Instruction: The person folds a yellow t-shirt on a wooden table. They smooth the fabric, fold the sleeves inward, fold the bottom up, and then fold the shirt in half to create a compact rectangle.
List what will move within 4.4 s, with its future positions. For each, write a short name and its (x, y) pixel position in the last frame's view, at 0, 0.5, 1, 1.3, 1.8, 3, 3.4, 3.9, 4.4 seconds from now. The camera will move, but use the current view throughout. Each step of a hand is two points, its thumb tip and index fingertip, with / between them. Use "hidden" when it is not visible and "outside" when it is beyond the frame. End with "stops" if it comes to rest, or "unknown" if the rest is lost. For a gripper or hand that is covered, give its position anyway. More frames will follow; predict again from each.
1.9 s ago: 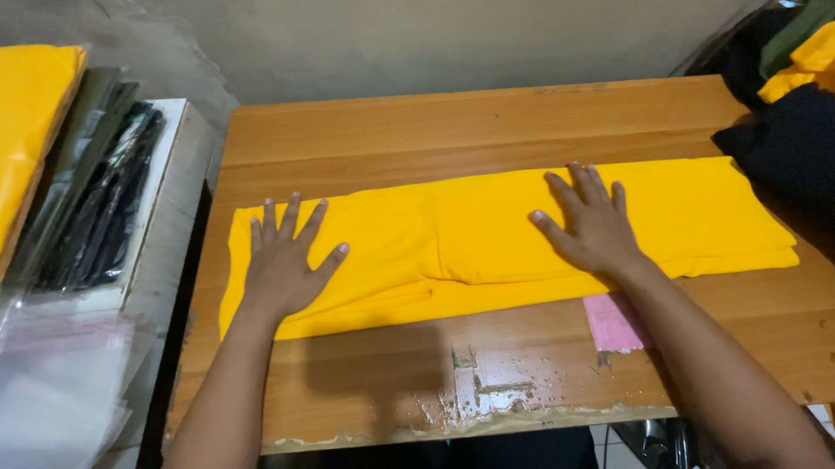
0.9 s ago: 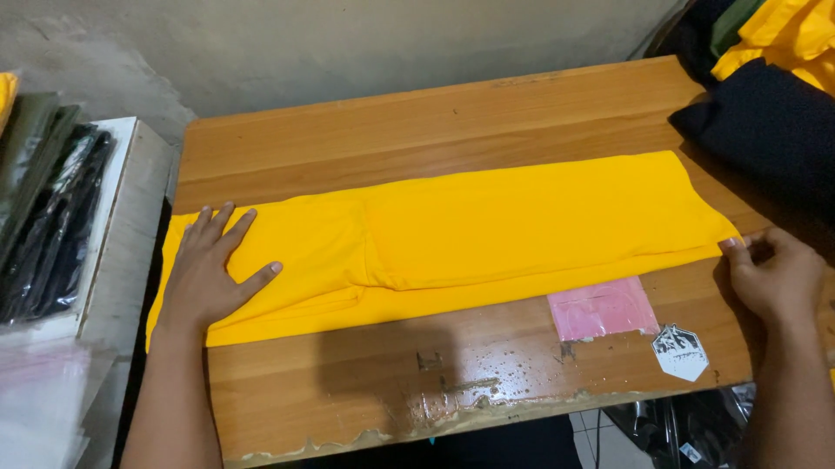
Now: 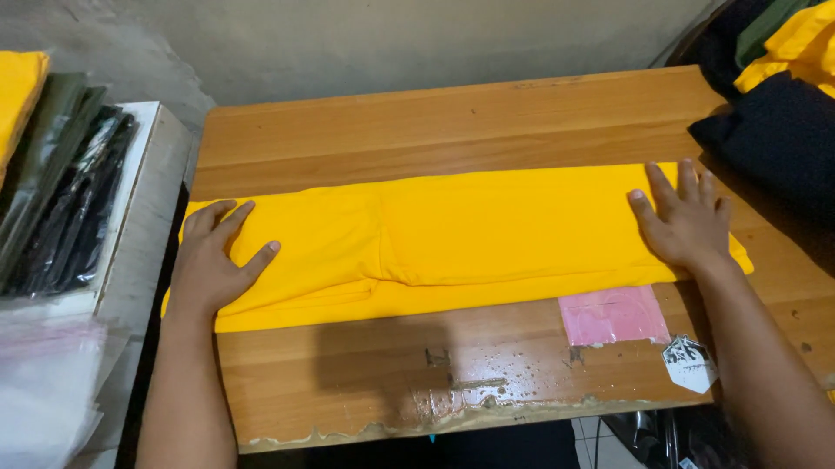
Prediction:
yellow t-shirt: (450, 241) (446, 246) (442, 246) (440, 244) (433, 245) (360, 250) (358, 250) (356, 250) (348, 251)
left hand: (273, 245)/(250, 206) (271, 249)/(244, 208) (270, 249)/(244, 207) (267, 250)/(239, 206) (381, 245)/(374, 199) (416, 220)/(406, 217) (427, 240)/(419, 251) (431, 230)/(413, 209) (400, 231)/(405, 198)
right hand: (636, 189)/(651, 164) (667, 198)/(711, 219) (695, 201)/(701, 184) (705, 212)/(737, 155) (654, 199)/(710, 112) (461, 231)/(454, 200) (467, 221)/(459, 194) (444, 266)/(447, 202) (456, 270)/(456, 194)

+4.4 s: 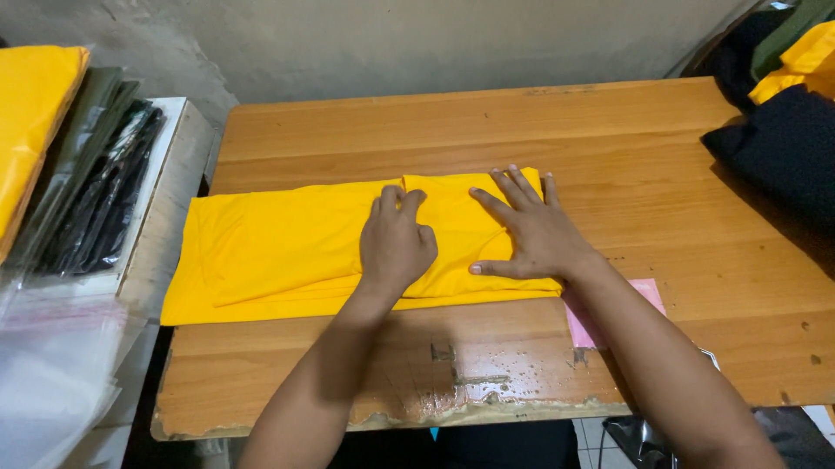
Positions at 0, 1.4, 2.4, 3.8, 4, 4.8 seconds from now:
yellow t-shirt: (363, 246) (388, 244) (530, 221) (409, 235) (410, 232) (424, 233)
left hand: (414, 228)/(420, 197) (406, 187)/(381, 163) (435, 230)/(403, 179) (325, 168)/(336, 190) (351, 198)/(337, 171) (364, 198)/(361, 178)
right hand: (467, 269)/(469, 195) (544, 197)/(554, 199) (661, 118)/(642, 86) (400, 215)/(399, 180) (386, 227)/(394, 182) (448, 215)/(475, 172)

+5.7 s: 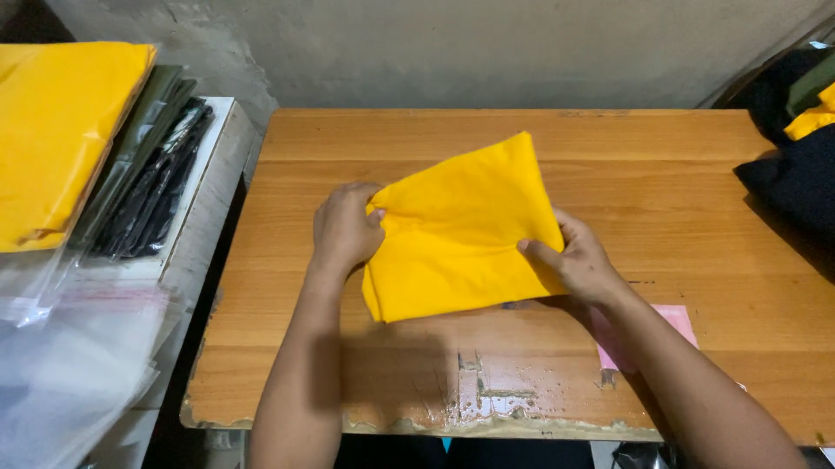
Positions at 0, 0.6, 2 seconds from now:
yellow t-shirt: (457, 234) (444, 261) (451, 259)
left hand: (380, 216)/(385, 196) (356, 201)/(366, 188) (390, 275)/(383, 292)
right hand: (520, 250)/(515, 225) (463, 346)/(475, 332) (507, 307)/(519, 258)

